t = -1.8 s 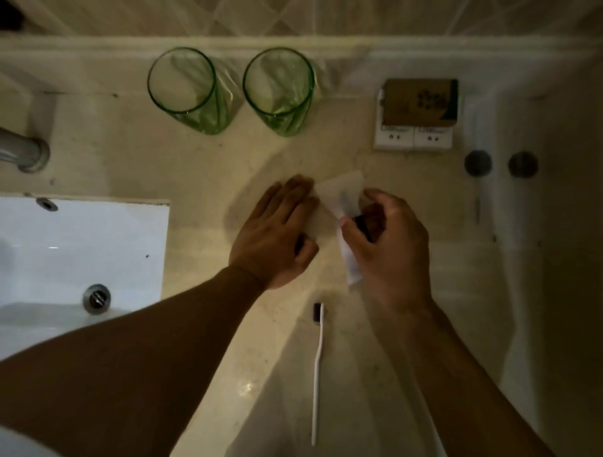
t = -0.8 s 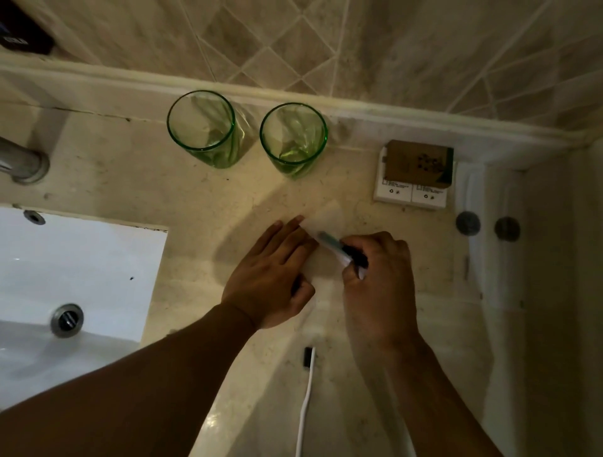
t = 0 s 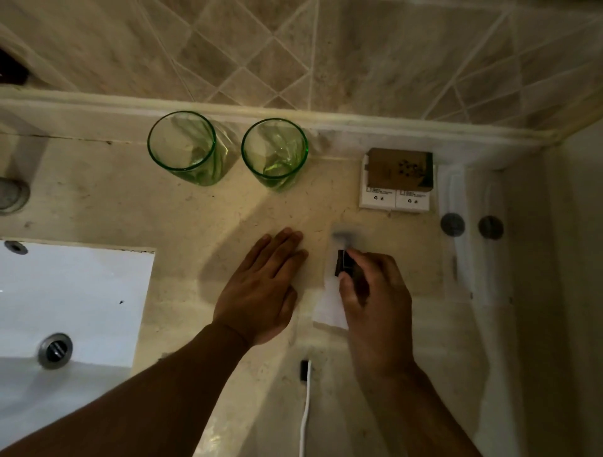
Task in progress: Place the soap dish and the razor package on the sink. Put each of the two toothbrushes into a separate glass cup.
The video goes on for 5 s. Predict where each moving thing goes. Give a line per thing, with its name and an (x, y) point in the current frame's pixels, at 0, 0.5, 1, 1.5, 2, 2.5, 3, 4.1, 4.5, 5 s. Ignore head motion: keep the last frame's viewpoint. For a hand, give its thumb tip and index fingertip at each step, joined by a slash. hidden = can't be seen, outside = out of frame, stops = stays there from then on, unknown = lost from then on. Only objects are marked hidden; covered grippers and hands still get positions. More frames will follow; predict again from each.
razor in translucent white packet: (337, 273) (336, 246) (327, 235) (329, 204) (326, 198) (319, 210) stops
white toothbrush with black bristles: (305, 417) (305, 417) (305, 417) (305, 417) (305, 417) (305, 417) outside (281, 259) (321, 73) (294, 96)
left hand: (295, 285)/(301, 246) (296, 285)/(300, 247) (299, 285)/(300, 247) (298, 288)/(300, 249) (298, 288)/(300, 247) (297, 288)/(299, 248) (276, 308)/(281, 285) (248, 370)/(252, 324) (247, 285)/(245, 234) (245, 282)/(243, 236)
right hand: (342, 274)/(350, 248) (341, 256)/(343, 242) (330, 240)/(339, 217) (333, 210)/(338, 186) (335, 201)/(338, 177) (328, 293)/(331, 284) (291, 429)/(310, 432) (317, 213)/(305, 220) (349, 84)/(354, 89) (316, 98)/(319, 105)

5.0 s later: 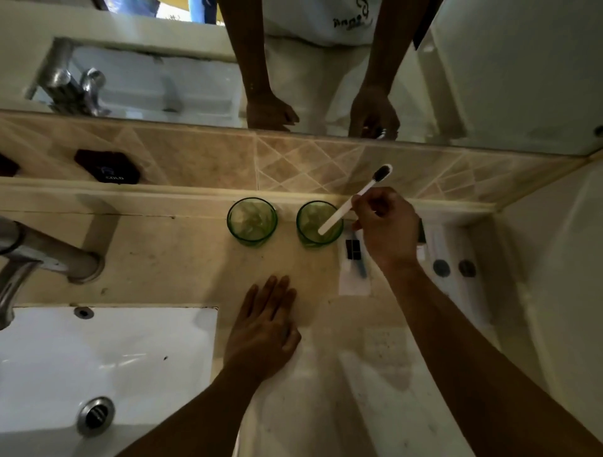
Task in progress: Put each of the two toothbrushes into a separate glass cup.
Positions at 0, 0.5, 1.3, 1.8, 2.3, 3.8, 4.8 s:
white toothbrush with black bristles: (355, 200) (333, 206) (341, 208) (339, 207) (343, 213) (339, 206) (339, 204)
right hand: (359, 195)/(359, 199) (334, 204)/(337, 209) (342, 204)/(346, 210) (341, 200)/(343, 208) (343, 210)/(345, 222) (339, 204)/(343, 210) (354, 279)/(353, 280)

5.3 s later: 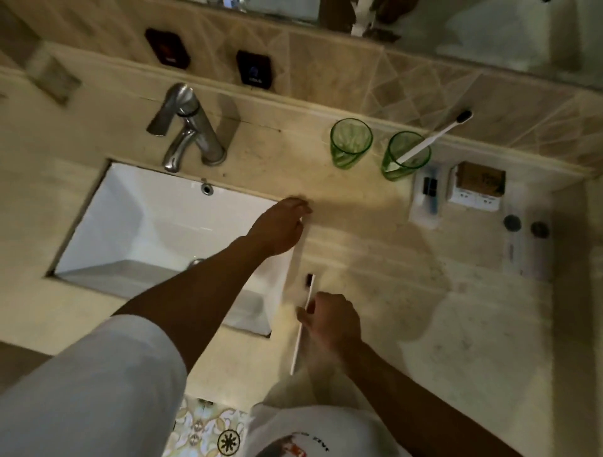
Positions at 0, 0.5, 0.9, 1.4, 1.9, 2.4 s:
white toothbrush with black bristles: (302, 323) (357, 174) (395, 104) (359, 119) (373, 126) (372, 124)
left hand: (293, 222)/(305, 208) (288, 173)/(285, 159) (296, 163)/(290, 141) stops
right hand: (295, 306)/(311, 314) (363, 167)/(359, 171) (396, 105)/(394, 109) (360, 118)/(357, 126) (374, 123)/(373, 133) (373, 127)/(373, 144)

